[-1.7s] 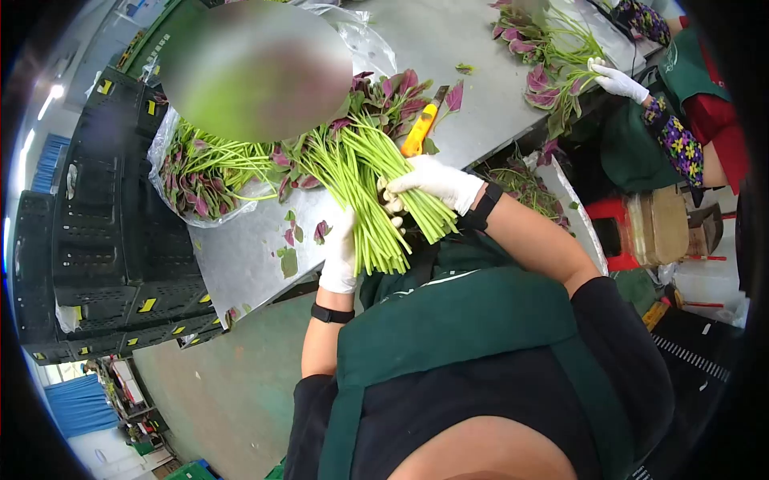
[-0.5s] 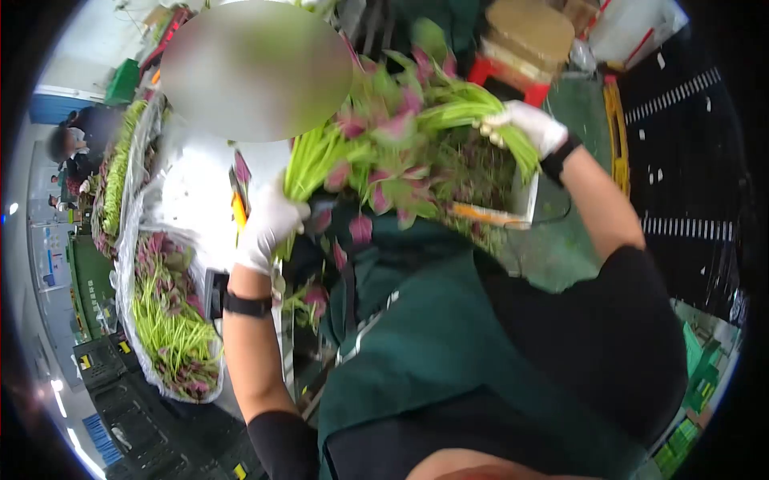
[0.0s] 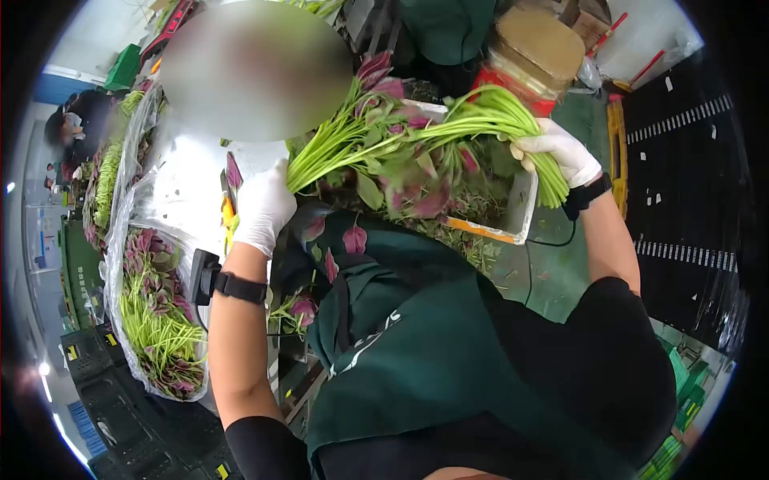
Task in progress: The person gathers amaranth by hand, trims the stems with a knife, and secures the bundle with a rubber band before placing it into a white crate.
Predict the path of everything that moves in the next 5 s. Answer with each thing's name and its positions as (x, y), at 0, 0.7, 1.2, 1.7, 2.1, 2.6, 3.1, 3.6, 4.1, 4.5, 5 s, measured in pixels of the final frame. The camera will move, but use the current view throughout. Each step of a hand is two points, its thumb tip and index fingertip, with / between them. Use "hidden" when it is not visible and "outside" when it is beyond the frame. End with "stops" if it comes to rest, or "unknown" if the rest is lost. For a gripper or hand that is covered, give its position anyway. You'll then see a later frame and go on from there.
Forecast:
bunch of red amaranth: (342, 134) (338, 137) (341, 129) (358, 160) (356, 188) (324, 211) (93, 328) (217, 318) (220, 320) (228, 301) (222, 302)
smaller bunch of red amaranth: (475, 126) (488, 139) (532, 154) (516, 147) (517, 132) (454, 168) (114, 241) (221, 278) (221, 284) hidden hidden
left hand: (280, 186)/(282, 160) (275, 185)/(286, 161) (270, 168)/(282, 147) (346, 211)/(349, 192) (375, 204)/(376, 197) (340, 221)/(352, 212) (118, 338)/(123, 322) (264, 322)/(258, 307) (259, 339)/(253, 310) (268, 334)/(266, 307) (264, 337)/(253, 298)
right hand: (515, 141)/(504, 139) (525, 185)/(520, 179) (611, 202)/(593, 188) (539, 180)/(530, 172) (525, 171)/(511, 164) (456, 179)/(445, 181) (116, 273)/(118, 257) (251, 310)/(247, 303) (245, 306)/(241, 306) (248, 317)/(244, 305) (235, 317)/(207, 303)

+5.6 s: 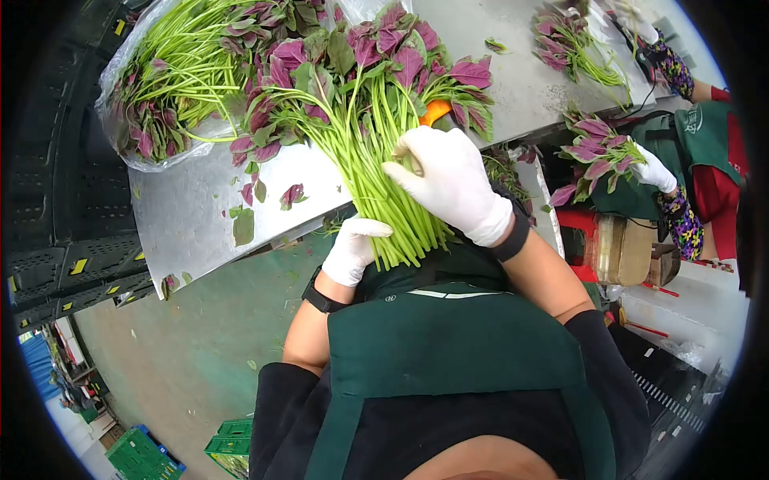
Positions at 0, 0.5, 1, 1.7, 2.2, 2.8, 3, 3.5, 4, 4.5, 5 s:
green leafy sprig: hidden (394, 148) (465, 165) (588, 154) hidden hidden hidden hidden hidden hidden hidden
thin amaranth sprig: hidden hidden hidden hidden hidden hidden hidden hidden (444, 137) (465, 127) (455, 131)
left hand: (379, 232)/(402, 195) (381, 231)/(405, 193) (387, 228)/(411, 189) (396, 230)/(419, 181) (403, 223)/(415, 183) (397, 226)/(410, 189) (396, 226)/(412, 186) (397, 226)/(411, 190) (393, 225)/(414, 184) (389, 227)/(412, 182) (386, 225)/(414, 185)
right hand: (395, 166)/(407, 159) (415, 166)/(415, 165) (460, 161)/(425, 100) (545, 165)/(541, 160) (453, 144)/(451, 110) (513, 86)/(514, 92) (496, 117)/(506, 123) (413, 148)/(422, 136) (449, 138)/(445, 134) (491, 128)/(472, 127) (482, 142)/(462, 159)

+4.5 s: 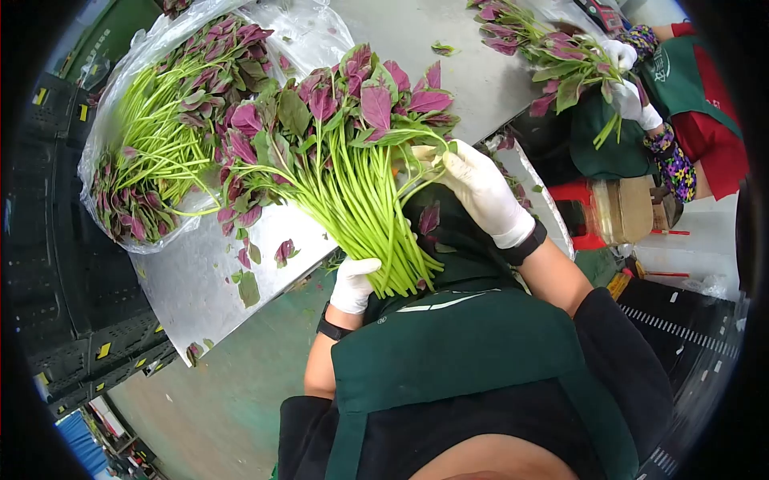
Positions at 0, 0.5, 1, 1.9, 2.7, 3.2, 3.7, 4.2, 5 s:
bunch of red amaranth: (346, 174) (344, 175) (335, 175) (338, 165) (338, 163) (329, 169) stops
thin amaranth sprig: (421, 156) (406, 172) (481, 162) (539, 156) hidden hidden hidden hidden hidden
left hand: (377, 265)/(390, 213) (373, 263)/(392, 216) (380, 260)/(387, 220) (378, 267)/(393, 207) (387, 261)/(386, 229) (393, 257)/(390, 226) stops
right hand: (446, 151)/(428, 153) (435, 177)/(421, 196) (365, 235)/(392, 202) (541, 184)/(552, 176) (366, 243)/(389, 228) (308, 119)/(312, 103) (292, 113)/(306, 103) (309, 126)/(327, 112) (336, 91)/(348, 81)

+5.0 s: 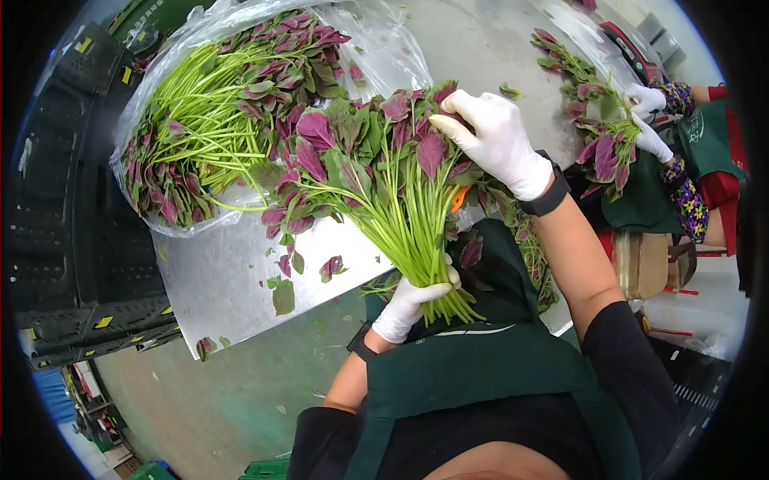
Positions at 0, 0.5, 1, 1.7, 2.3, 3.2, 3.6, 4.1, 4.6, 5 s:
bunch of red amaranth: (394, 198) (394, 200) (399, 198) (406, 201) (405, 207) (416, 206) (419, 203) (405, 243) (390, 238) (423, 252)
left hand: (449, 289)/(447, 258) (455, 284)/(450, 258) (457, 282)/(452, 254) (462, 279)/(455, 253) (466, 279)/(461, 259) (467, 285)/(458, 256) (486, 284)/(476, 260) (481, 314)/(485, 281) (502, 307)/(487, 262) (428, 420)/(440, 386)
right hand: (434, 121)/(445, 114) (378, 211)/(389, 194) (421, 199)/(436, 193) (513, 248)/(515, 233) (412, 220)/(414, 210) (539, 237)/(536, 223) (468, 231)/(421, 210) (415, 283)/(399, 285) (461, 295)/(430, 268) (483, 307)/(469, 296)

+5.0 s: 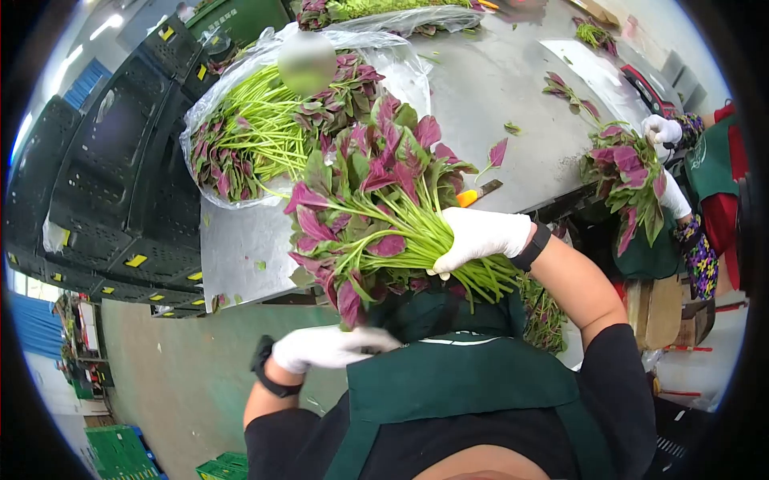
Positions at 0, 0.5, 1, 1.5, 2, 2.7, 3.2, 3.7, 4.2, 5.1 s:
bunch of red amaranth: (394, 218) (422, 318) (444, 322) (459, 305) (512, 299) (560, 295) (578, 305) (614, 299) (623, 304) (619, 123)
left hand: (378, 371)/(400, 351) (450, 280)/(444, 278) (368, 386)/(399, 333) (389, 362)/(406, 321) (448, 362)/(464, 333) (511, 257)/(548, 237) (581, 254)/(608, 253) (631, 257)/(638, 258) (645, 241)/(665, 253) unknown
right hand: (437, 271)/(429, 263) (477, 349)/(451, 340) (497, 339)/(470, 334) (505, 317)/(486, 311) (559, 304)/(540, 298) (571, 317)/(571, 295) (565, 319)/(577, 304) (584, 332)/(616, 317) (582, 334)/(595, 326) (671, 276)/(682, 254)

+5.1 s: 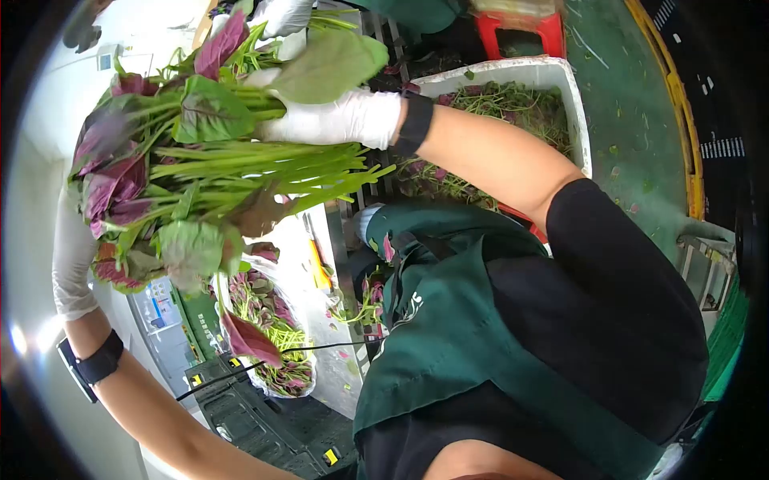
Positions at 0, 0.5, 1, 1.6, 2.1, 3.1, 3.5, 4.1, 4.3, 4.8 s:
bunch of red amaranth: (204, 168) (178, 203) (176, 227) (212, 306) (231, 322) (239, 341) (238, 356) (300, 334) (305, 330) (309, 329)
left hand: (94, 210)/(88, 179) (82, 258)/(72, 233) (79, 280)/(71, 257) (134, 348)/(119, 330) (154, 358)/(135, 343) (198, 366)/(168, 348) (209, 365)/(175, 347) (328, 384)/(331, 379) (345, 357)/(350, 334) (346, 332)/(340, 315)
right hand: (262, 136)/(254, 99) (392, 103)/(391, 96) (263, 166)/(269, 175) (227, 204)/(223, 191) (229, 290)/(224, 283) (282, 341)/(279, 346) (268, 349)/(286, 369) (310, 336)/(326, 343) (322, 337)/(334, 338) (330, 342)/(320, 332)

